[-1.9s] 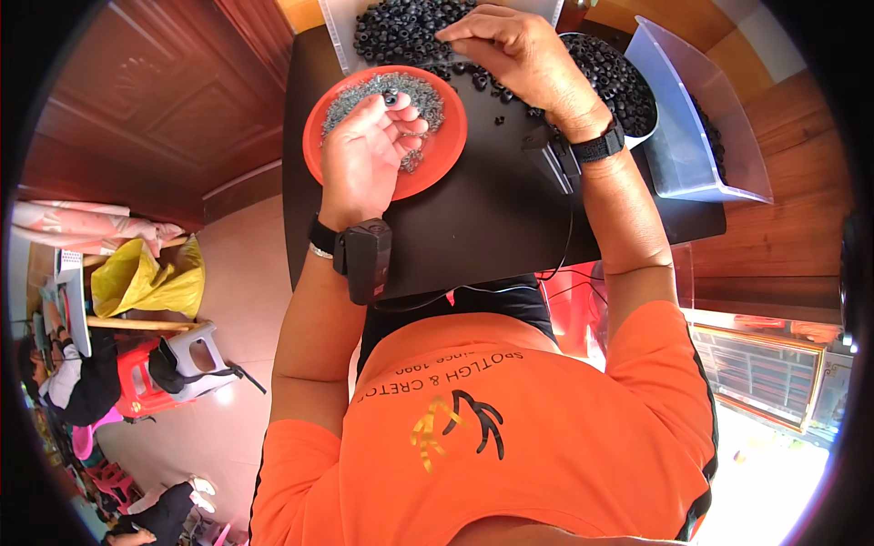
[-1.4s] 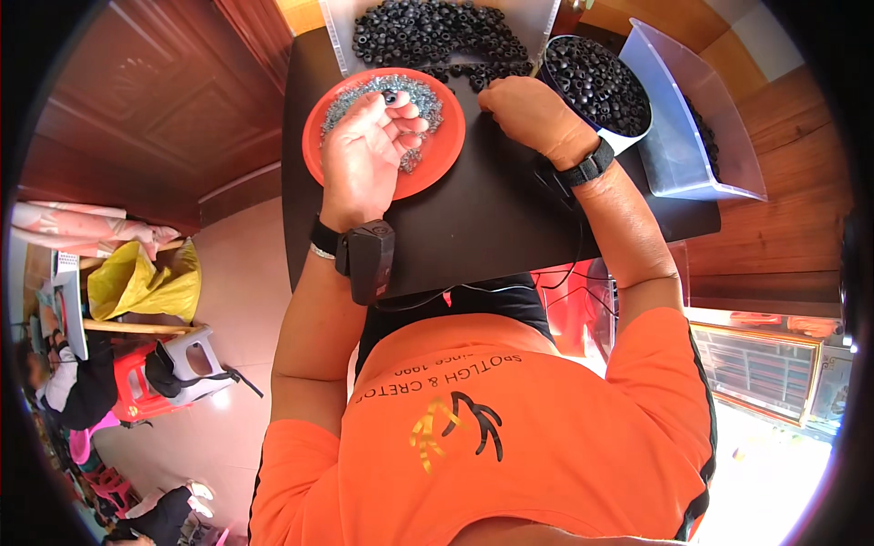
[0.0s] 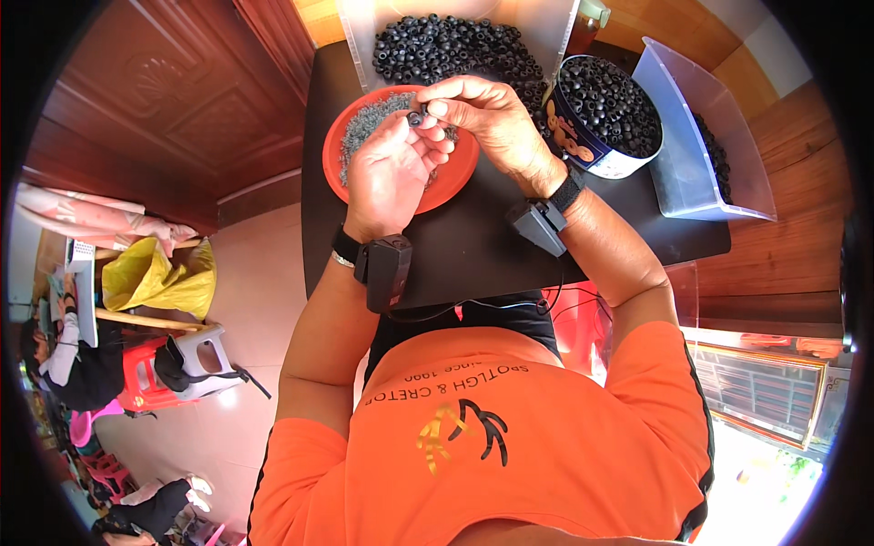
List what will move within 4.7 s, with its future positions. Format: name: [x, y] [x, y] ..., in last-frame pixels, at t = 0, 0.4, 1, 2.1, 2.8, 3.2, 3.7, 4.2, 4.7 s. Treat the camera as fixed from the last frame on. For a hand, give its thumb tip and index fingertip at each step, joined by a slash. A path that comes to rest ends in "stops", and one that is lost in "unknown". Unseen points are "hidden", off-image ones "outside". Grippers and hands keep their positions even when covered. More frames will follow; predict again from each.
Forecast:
black plastic cap: [415, 119] [411, 119] [425, 125] [416, 121] [416, 124] [471, 74] [552, 17] hidden hidden
right hand: [437, 107]/[421, 99] [439, 108]/[421, 101] [436, 116]/[422, 108] [427, 135]/[415, 109] [424, 133]/[416, 109] [416, 139]/[405, 116] [553, 34]/[567, 21] [523, 50]/[523, 41] [495, 101]/[498, 94]

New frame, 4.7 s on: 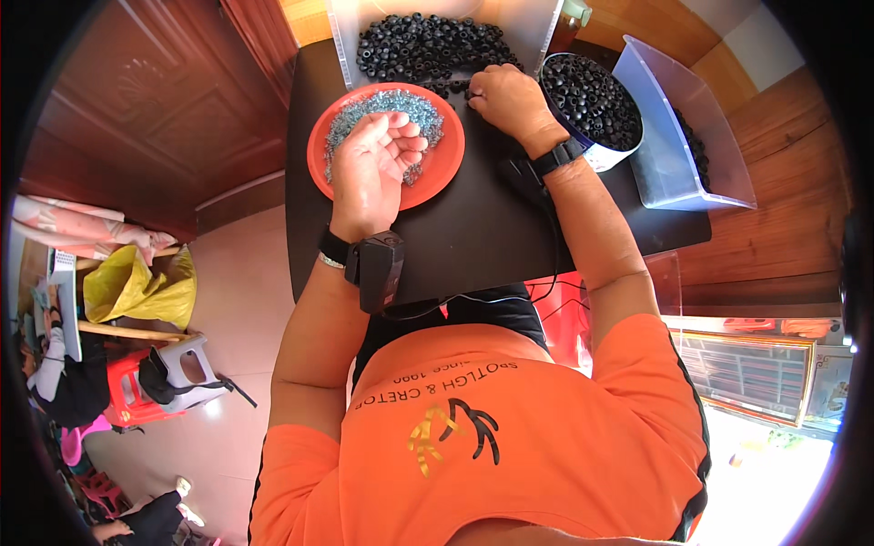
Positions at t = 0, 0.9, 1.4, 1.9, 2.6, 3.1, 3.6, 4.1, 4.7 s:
black plastic cap: [470, 94] [416, 122] [415, 120] [412, 121] [365, 110] stops
right hand: [477, 100]/[481, 92] [426, 137]/[418, 114] [425, 134]/[428, 111] [425, 130]/[424, 110] [428, 132]/[426, 128] [430, 146]/[424, 144] [423, 154]/[417, 151] [418, 137]/[414, 131] [417, 141]/[417, 132]

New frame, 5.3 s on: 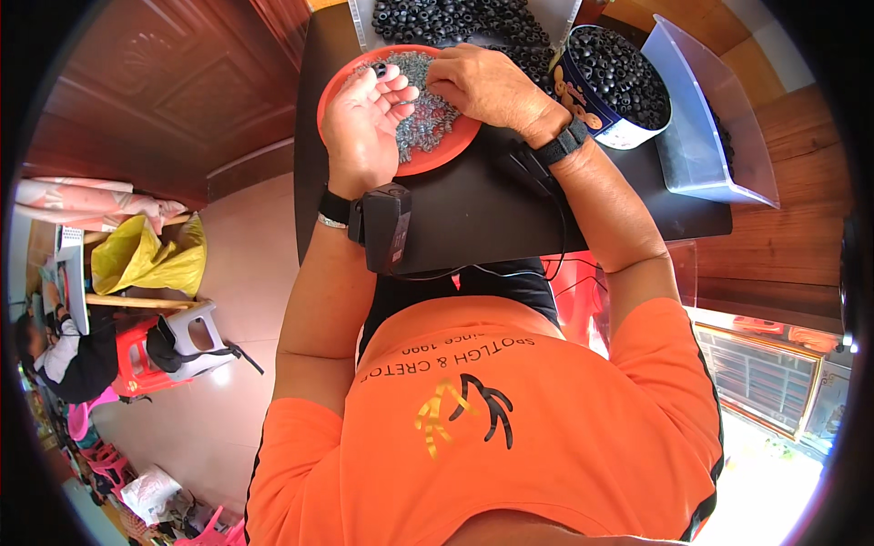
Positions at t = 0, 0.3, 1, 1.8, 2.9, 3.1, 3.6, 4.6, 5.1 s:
black plastic cap: [380, 68] [379, 70] [387, 77] [399, 86] [407, 78] [413, 77] [410, 77] [422, 83] [421, 83]
small black plastic ring: hidden hidden hidden hidden [472, 53] [449, 49] [430, 68] [422, 71] [423, 73]
left hand: [365, 70]/[387, 71] [365, 71]/[388, 72] [372, 78]/[396, 80] [386, 80]/[412, 72] [389, 76]/[411, 81] [398, 75]/[423, 81] [392, 76]/[418, 82] [404, 80]/[429, 86] [406, 82]/[430, 87]
right hand: [439, 88]/[440, 85] [442, 105]/[438, 99] [438, 74]/[431, 71] [408, 92]/[401, 77] [478, 57]/[482, 51] [457, 51]/[445, 46] [438, 77]/[424, 64] [433, 71]/[417, 68] [436, 72]/[416, 67]

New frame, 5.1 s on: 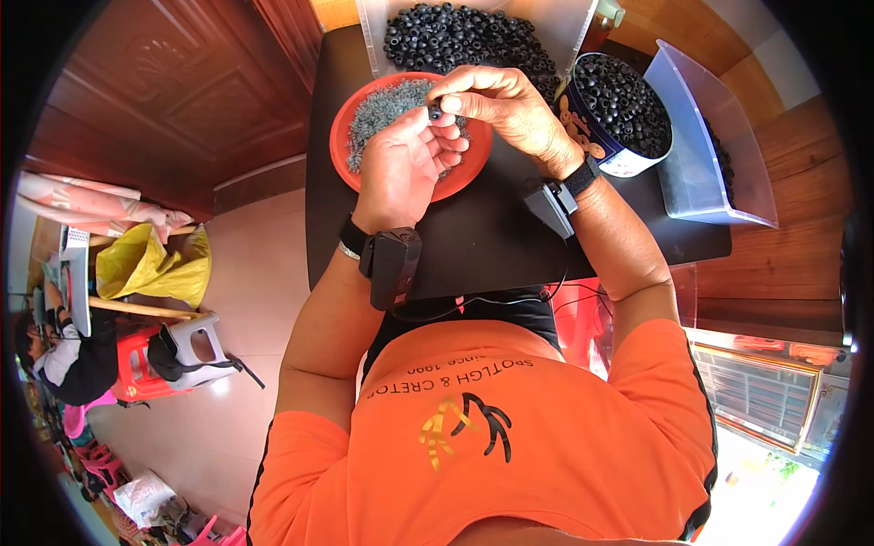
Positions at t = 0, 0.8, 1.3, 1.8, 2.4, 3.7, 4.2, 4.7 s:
left hand: [419, 110]/[442, 116] [415, 105]/[440, 107] [414, 107]/[439, 111] [405, 107]/[428, 107] [408, 104]/[434, 106] [400, 114]/[420, 112] [394, 107]/[424, 112] [398, 103]/[423, 109]
right hand: [450, 102]/[430, 96] [459, 93]/[441, 89] [451, 104]/[435, 99] [434, 128]/[436, 96] [438, 111]/[435, 97] [423, 142]/[423, 125] [565, 43]/[578, 40] [644, 51]/[644, 38]

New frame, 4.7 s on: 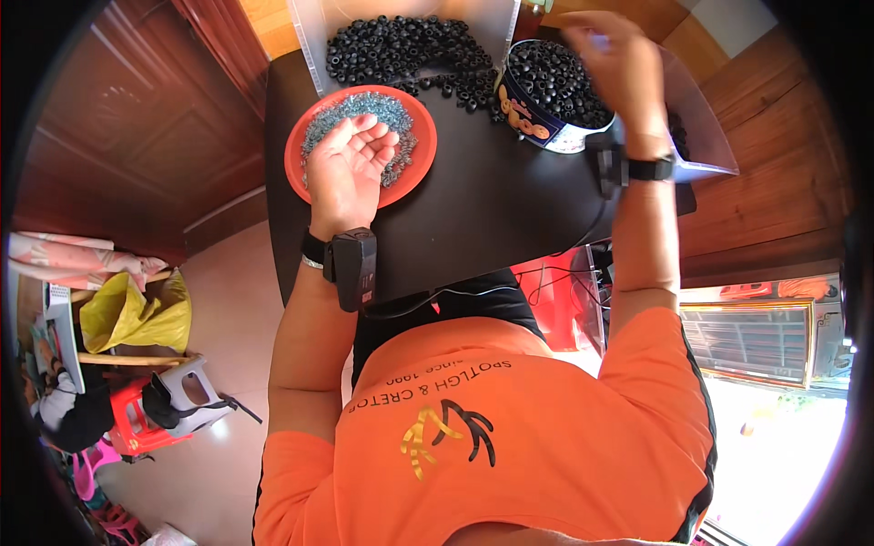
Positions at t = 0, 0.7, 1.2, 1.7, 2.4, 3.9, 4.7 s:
black plastic cap: hidden [405, 90] [384, 119] [386, 124] hidden [357, 120] [365, 119]
left hand: [344, 120]/[368, 122] [357, 122]/[379, 125] [371, 123]/[388, 117] [374, 126]/[395, 120] unknown
right hand: [572, 28]/[571, 16] [412, 99]/[407, 85] [395, 133]/[386, 112] [395, 130]/[381, 113] [394, 145]/[390, 140] [394, 117]/[382, 108] [391, 118]/[382, 113]

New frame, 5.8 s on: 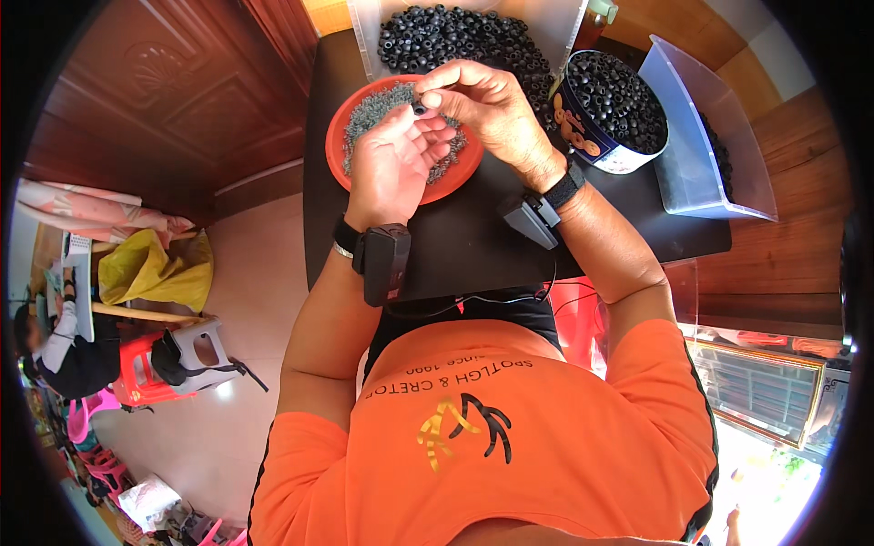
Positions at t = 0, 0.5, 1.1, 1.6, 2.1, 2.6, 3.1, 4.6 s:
black plastic cap: [419, 108] [418, 109] [418, 112] [422, 110] [411, 107] [404, 103] [424, 106] [440, 115]
small black plastic ring: hidden hidden hidden hidden hidden hidden [480, 81] [453, 85]
left hand: [403, 106]/[425, 109] [402, 108]/[429, 104] [407, 111]/[431, 112] [406, 110]/[430, 110] [396, 108]/[417, 108] [388, 101]/[410, 106] [404, 110]/[427, 102] [425, 117]/[446, 109]
right hand: [432, 100]/[420, 92] [424, 120]/[421, 104] [429, 109]/[428, 100] [433, 118]/[426, 102] [467, 70]/[459, 68] [518, 91]/[513, 91] [493, 82]/[488, 78] [463, 82]/[445, 78]

